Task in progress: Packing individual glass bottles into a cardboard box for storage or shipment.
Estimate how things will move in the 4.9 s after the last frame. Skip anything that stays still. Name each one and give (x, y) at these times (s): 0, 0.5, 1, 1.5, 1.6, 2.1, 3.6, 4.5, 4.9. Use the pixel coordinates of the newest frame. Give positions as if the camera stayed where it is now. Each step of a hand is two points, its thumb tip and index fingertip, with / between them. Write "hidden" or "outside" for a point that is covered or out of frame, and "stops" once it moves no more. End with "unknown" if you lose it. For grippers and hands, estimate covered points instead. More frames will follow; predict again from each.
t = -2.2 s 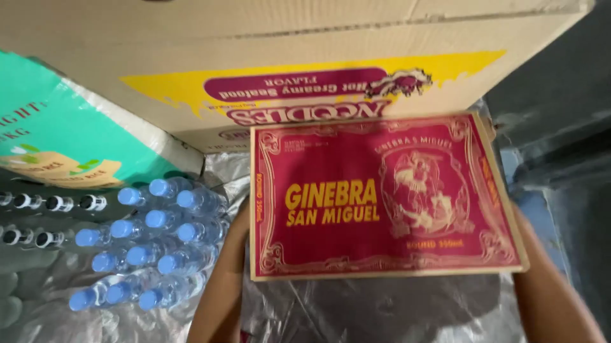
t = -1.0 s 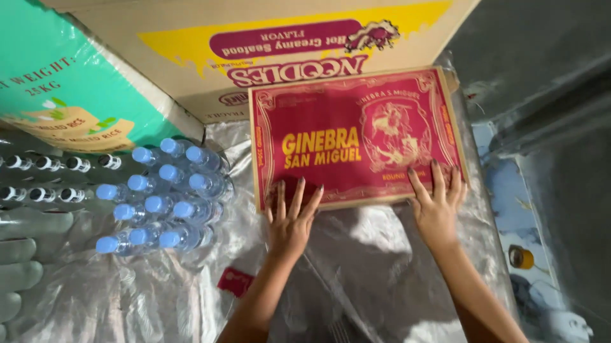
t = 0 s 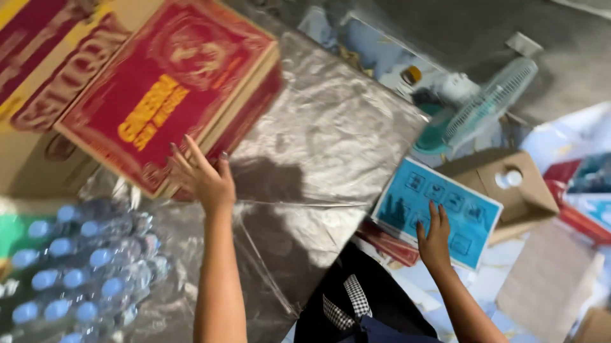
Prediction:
blue printed cardboard box: (437, 212) (428, 223) (413, 234) (422, 235) (426, 236) (456, 255) (520, 322) outside outside
red Ginebra San Miguel cardboard box: (387, 244) (387, 244) (387, 244) (387, 244) (387, 244) (387, 244) (411, 205) (456, 200) (510, 187)
left hand: (232, 157)/(196, 138) (387, 224)/(387, 198) (366, 225)/(347, 206) (370, 230)/(356, 215) (375, 228)/(362, 212) (392, 231)/(390, 222) (355, 224)/(345, 220) (384, 216)/(382, 209) (413, 210)/(414, 202)
right hand: (418, 226)/(432, 205) (436, 279)/(459, 268) (451, 278)/(472, 288) (449, 283)/(451, 288) (453, 287)/(454, 291) (468, 327)/(468, 327) outside outside outside

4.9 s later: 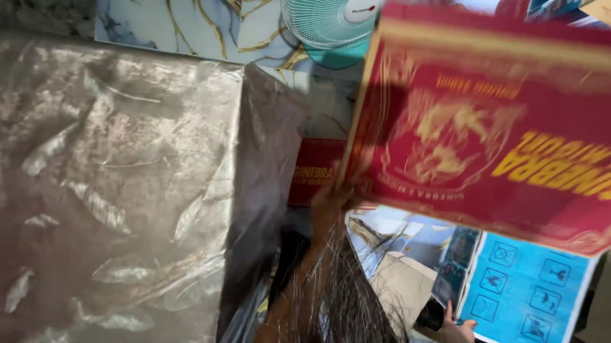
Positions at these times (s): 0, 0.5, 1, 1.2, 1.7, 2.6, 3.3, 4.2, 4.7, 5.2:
blue printed cardboard box: (520, 286) (420, 205) (353, 194) (318, 261) stops
red Ginebra San Miguel cardboard box: (496, 133) (430, 86) (373, 127) (350, 184) outside hidden hidden hidden hidden outside
left hand: (347, 186)/(341, 168) (225, 176)/(222, 147) (158, 250)/(156, 216) (108, 324)/(97, 283) outside unknown
right hand: (482, 318)/(449, 296) (409, 263)/(402, 258) (402, 224)/(398, 215) (508, 208)/(472, 180) outside/(446, 246) (173, 274)/(148, 284) unknown

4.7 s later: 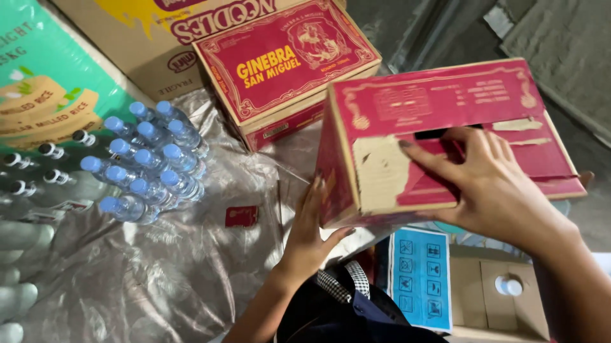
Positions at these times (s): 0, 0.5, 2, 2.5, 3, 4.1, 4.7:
red Ginebra San Miguel cardboard box: (449, 143) (438, 132) (378, 159) (378, 152) (384, 149) (439, 109) (469, 126)
left hand: (351, 228)/(323, 182) (287, 208)/(284, 186) (286, 205)/(270, 187) (265, 224)/(268, 224) (274, 228)/(288, 230) (339, 200)/(332, 172) (372, 205)/(350, 167)
right hand: (416, 220)/(404, 147) (567, 186)/(559, 172) (461, 180)/(458, 165) (408, 170)/(412, 122) (402, 176)/(403, 135) (517, 167)/(515, 160) outside/(592, 135)

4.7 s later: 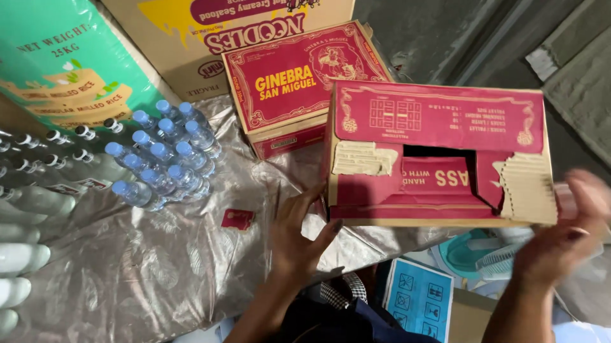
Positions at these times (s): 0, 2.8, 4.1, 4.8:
red Ginebra San Miguel cardboard box: (439, 157) (426, 142) (418, 144) (389, 142)
left hand: (339, 222)/(322, 183) (249, 198)/(245, 175) (370, 238)/(365, 182) (346, 235)/(332, 182)
right hand: (580, 233)/(571, 182) (586, 173)/(571, 140) unknown

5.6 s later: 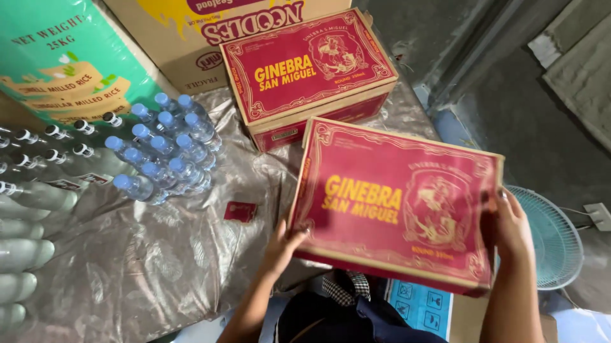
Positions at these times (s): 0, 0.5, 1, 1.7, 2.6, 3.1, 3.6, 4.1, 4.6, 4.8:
red Ginebra San Miguel cardboard box: (396, 202) (386, 197) (393, 196) (401, 190) (402, 190) (403, 189) (405, 197) (393, 200) (388, 193) (384, 196)
left hand: (304, 231)/(296, 207) (287, 217)/(269, 200) (298, 225)/(274, 183) (268, 209)/(277, 204) (356, 252)/(364, 229) (345, 244)/(357, 220) (348, 247)/(355, 234) (344, 252)/(352, 241) (343, 257)/(351, 246) (338, 261)/(349, 247)
right hand: (501, 194)/(494, 189) (485, 214)/(480, 207) (500, 233)/(493, 218) (488, 252)/(495, 220) (492, 245)/(500, 215) (506, 238)/(512, 206) (536, 222)/(536, 194) (573, 193)/outside (568, 149)/outside (519, 137)/(558, 110)

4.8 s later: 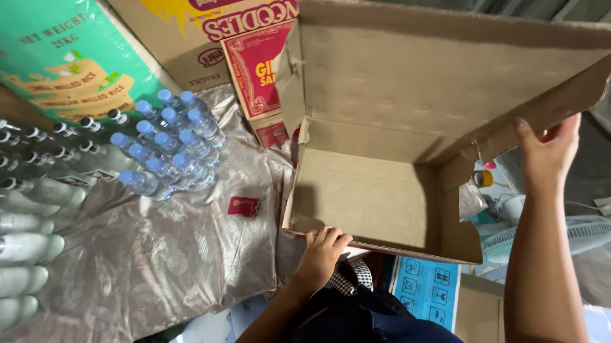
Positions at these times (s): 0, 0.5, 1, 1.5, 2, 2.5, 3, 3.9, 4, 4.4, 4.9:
red Ginebra San Miguel cardboard box: (382, 186) (383, 184) (383, 185) (368, 175) (360, 162) (358, 159) (353, 165) (239, 203) stops
left hand: (338, 252)/(349, 238) (338, 256)/(348, 239) (315, 242)/(324, 230) (316, 256)/(320, 247) (326, 238)/(331, 228) (317, 229)/(321, 216) (303, 232)/(291, 214) (41, 334)/(5, 335) outside outside outside
right hand: (518, 127)/(557, 98) (475, 141)/(489, 118) (462, 155)/(473, 138) (431, 127)/(443, 105) (432, 151)/(444, 123) (423, 153)/(429, 130) (409, 144)/(410, 130) (131, 229)/(108, 222) (112, 245)/(87, 241) (86, 281)/(56, 281) (13, 277)/outside

